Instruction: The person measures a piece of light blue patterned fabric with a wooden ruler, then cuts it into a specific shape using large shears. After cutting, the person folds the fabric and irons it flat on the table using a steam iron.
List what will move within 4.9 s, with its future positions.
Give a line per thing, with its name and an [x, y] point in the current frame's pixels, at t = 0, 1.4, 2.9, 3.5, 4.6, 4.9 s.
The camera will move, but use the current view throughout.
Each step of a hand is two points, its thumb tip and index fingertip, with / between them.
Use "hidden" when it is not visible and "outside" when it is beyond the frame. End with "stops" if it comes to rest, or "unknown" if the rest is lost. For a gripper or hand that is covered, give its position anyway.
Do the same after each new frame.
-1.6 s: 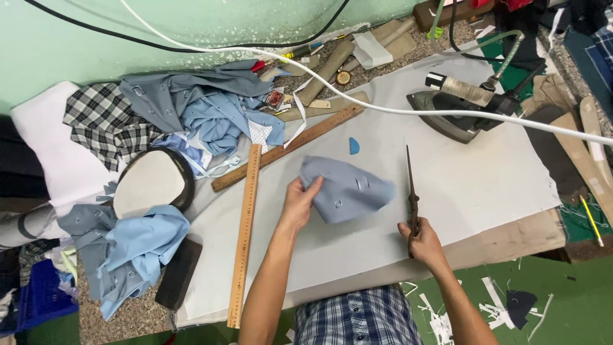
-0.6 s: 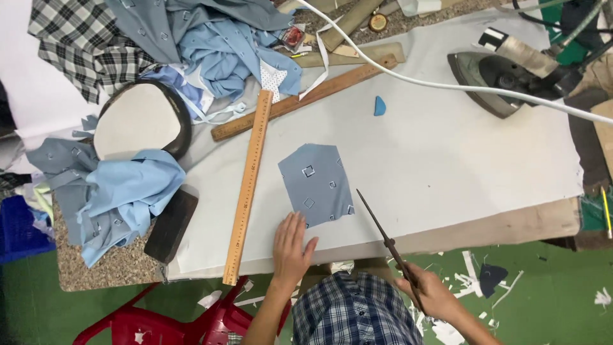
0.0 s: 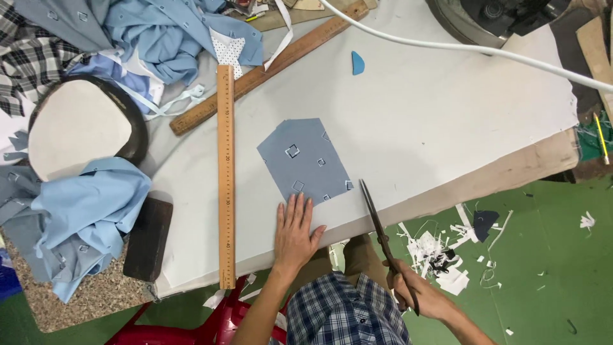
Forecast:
blue patterned fabric pocket piece: [305, 162] [306, 158] [311, 156] [310, 156] [312, 173] [296, 186]
large metal shears: [383, 239] [375, 245] [336, 262] [336, 263] [387, 203] [390, 218]
left hand: [324, 225]/[307, 200] [318, 226]/[300, 204] [308, 226]/[296, 205] [308, 226]/[296, 205] [290, 190]/[287, 181] [274, 213]/[252, 204]
right hand: [392, 275]/[382, 268] [385, 275]/[379, 275] [347, 296]/[343, 291] [344, 291]/[343, 289] [398, 232]/[385, 229] [404, 251]/[396, 250]

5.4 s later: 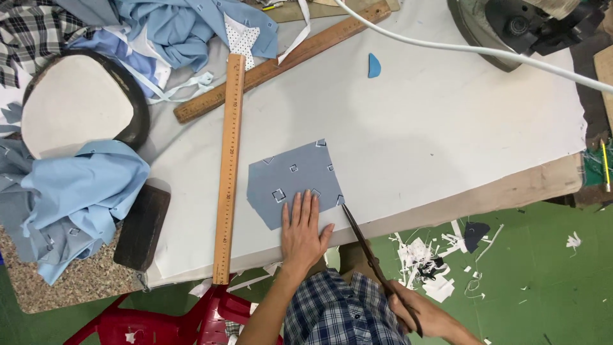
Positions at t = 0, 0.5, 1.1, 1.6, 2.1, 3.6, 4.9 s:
blue patterned fabric pocket piece: [292, 182] [291, 183] [290, 182] [288, 184] [285, 186] [311, 209] [363, 185]
large metal shears: [373, 262] [354, 260] [358, 259] [371, 234] [342, 205] [299, 87] [305, 74]
steam iron: [517, 26] [517, 26] [517, 26] [517, 26] [517, 26] [517, 26] [536, 42]
left hand: [332, 224]/[313, 197] [330, 224]/[312, 197] [329, 224]/[312, 197] [332, 202]/[324, 203] [320, 206]/[314, 208] [289, 218]/[262, 222] [351, 216]/[366, 200]
right hand: [389, 297]/[381, 291] [364, 295]/[354, 291] [363, 293]/[361, 289] [379, 268]/[371, 261] [347, 233]/[341, 235] [333, 111]/[312, 98] [588, 85]/outside

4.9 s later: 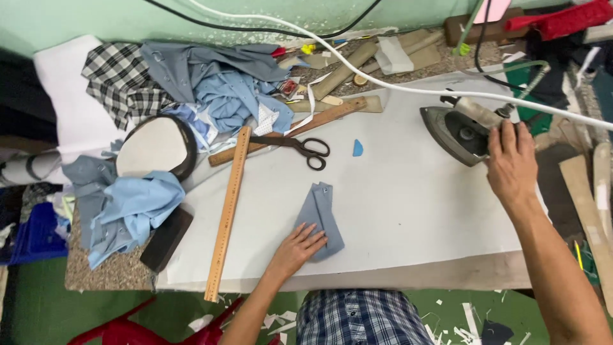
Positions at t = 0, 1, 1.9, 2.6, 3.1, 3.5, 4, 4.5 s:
blue patterned fabric pocket piece: [319, 220] [296, 211] [334, 212] [297, 217] stops
steam iron: [469, 132] [432, 212] [416, 203] [409, 204] [313, 225] [313, 245] [324, 203] [377, 190]
black rectangular pressing block: [167, 239] [167, 239] [167, 239] [167, 239] [168, 235] [180, 242] [254, 289] [299, 203]
left hand: [312, 249]/[325, 237] [303, 230]/[293, 223] [338, 235]/[327, 215] [291, 255]/[273, 233] [187, 234]/[158, 225] [189, 255]/[167, 239] [261, 315]/[265, 275] [314, 226]/[308, 199]
right hand: [489, 160]/[499, 128] [416, 200]/[436, 198] [401, 192]/[421, 190] [384, 187]/[404, 190] [273, 226]/[292, 213] [274, 253]/[292, 240] [291, 200]/[307, 190] [348, 179]/[369, 174]

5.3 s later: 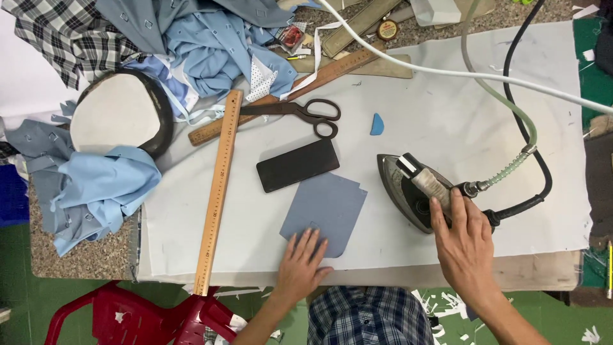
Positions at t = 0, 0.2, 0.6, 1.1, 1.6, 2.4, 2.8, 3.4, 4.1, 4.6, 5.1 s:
blue patterned fabric pocket piece: [324, 213] [320, 213] [330, 211] [311, 216] [305, 239] [317, 240] [314, 240] [306, 238] stops
steam iron: [431, 194] [430, 200] [430, 200] [430, 200] [430, 200] [430, 200] [430, 200] [424, 199] [418, 255] [400, 243] [398, 241]
left hand: [331, 267]/[323, 237] [335, 275]/[325, 244] [331, 276]/[323, 244] [330, 269]/[320, 239] [324, 317]/[311, 280] [323, 208]/[322, 187] [304, 213]/[311, 202] [343, 246]/[330, 216] [345, 251]/[334, 215] [345, 248]/[333, 212] [340, 243]/[334, 212]
right hand: [440, 235]/[435, 199] [358, 218]/[354, 189] [279, 196]/[281, 169] [295, 198]/[299, 172] [327, 257]/[331, 233] [344, 215]/[348, 205] [343, 220]/[340, 211] [410, 190]/[422, 169] [391, 265]/[409, 239] [370, 252]/[389, 228] [366, 245]/[385, 223]

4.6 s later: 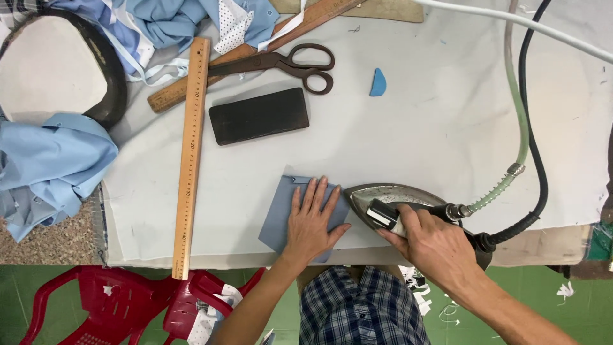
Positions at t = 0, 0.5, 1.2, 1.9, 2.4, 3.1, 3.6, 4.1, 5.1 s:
steam iron: [414, 220] [412, 218] [406, 215] [387, 201] [387, 197] [359, 180] stops
black rectangular pressing block: [260, 116] [260, 116] [260, 116] [260, 116] [260, 116] [256, 122] [229, 171] [205, 203] [231, 193]
left hand: [351, 226]/[337, 187] [345, 221]/[337, 187] [332, 220]/[320, 184] [325, 216]/[311, 181] [323, 208]/[305, 175] [283, 152]/[258, 124] [253, 181]/[228, 167] [230, 207]/[198, 196] [250, 205]/[223, 188]
right hand: [383, 236]/[404, 207] [379, 228]/[399, 201] [372, 227]/[394, 205] [397, 247]/[397, 215] [349, 212]/[368, 185] [319, 189]/[340, 168] [317, 192]/[338, 170] [321, 197]/[337, 171] [323, 200]/[339, 172]

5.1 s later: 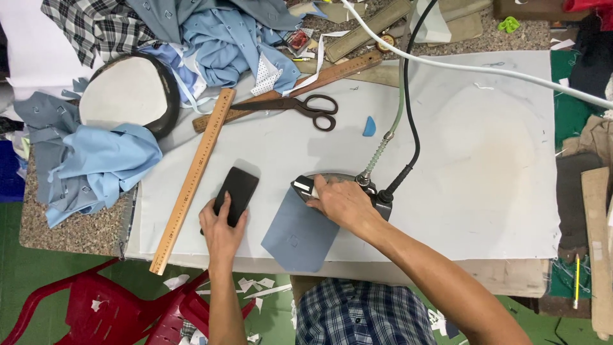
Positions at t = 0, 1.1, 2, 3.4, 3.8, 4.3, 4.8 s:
steam iron: [340, 196] [359, 209] [425, 214] [425, 214] [425, 214] [405, 230] [392, 249]
black rectangular pressing block: [234, 196] [276, 179] [315, 192] [232, 154] stops
left hand: [247, 213]/[228, 195] [281, 199]/[292, 166] [302, 208]/[331, 184] [290, 199]/[295, 193] [272, 232]/[280, 215] [314, 244]/[312, 215] [315, 243]/[313, 215]
right hand: [306, 204]/[321, 184] [339, 212]/[348, 201] [373, 230]/[381, 210] [322, 213]/[322, 207] [367, 226]/[359, 215] [386, 223]/[404, 213] [364, 248]/[384, 228]

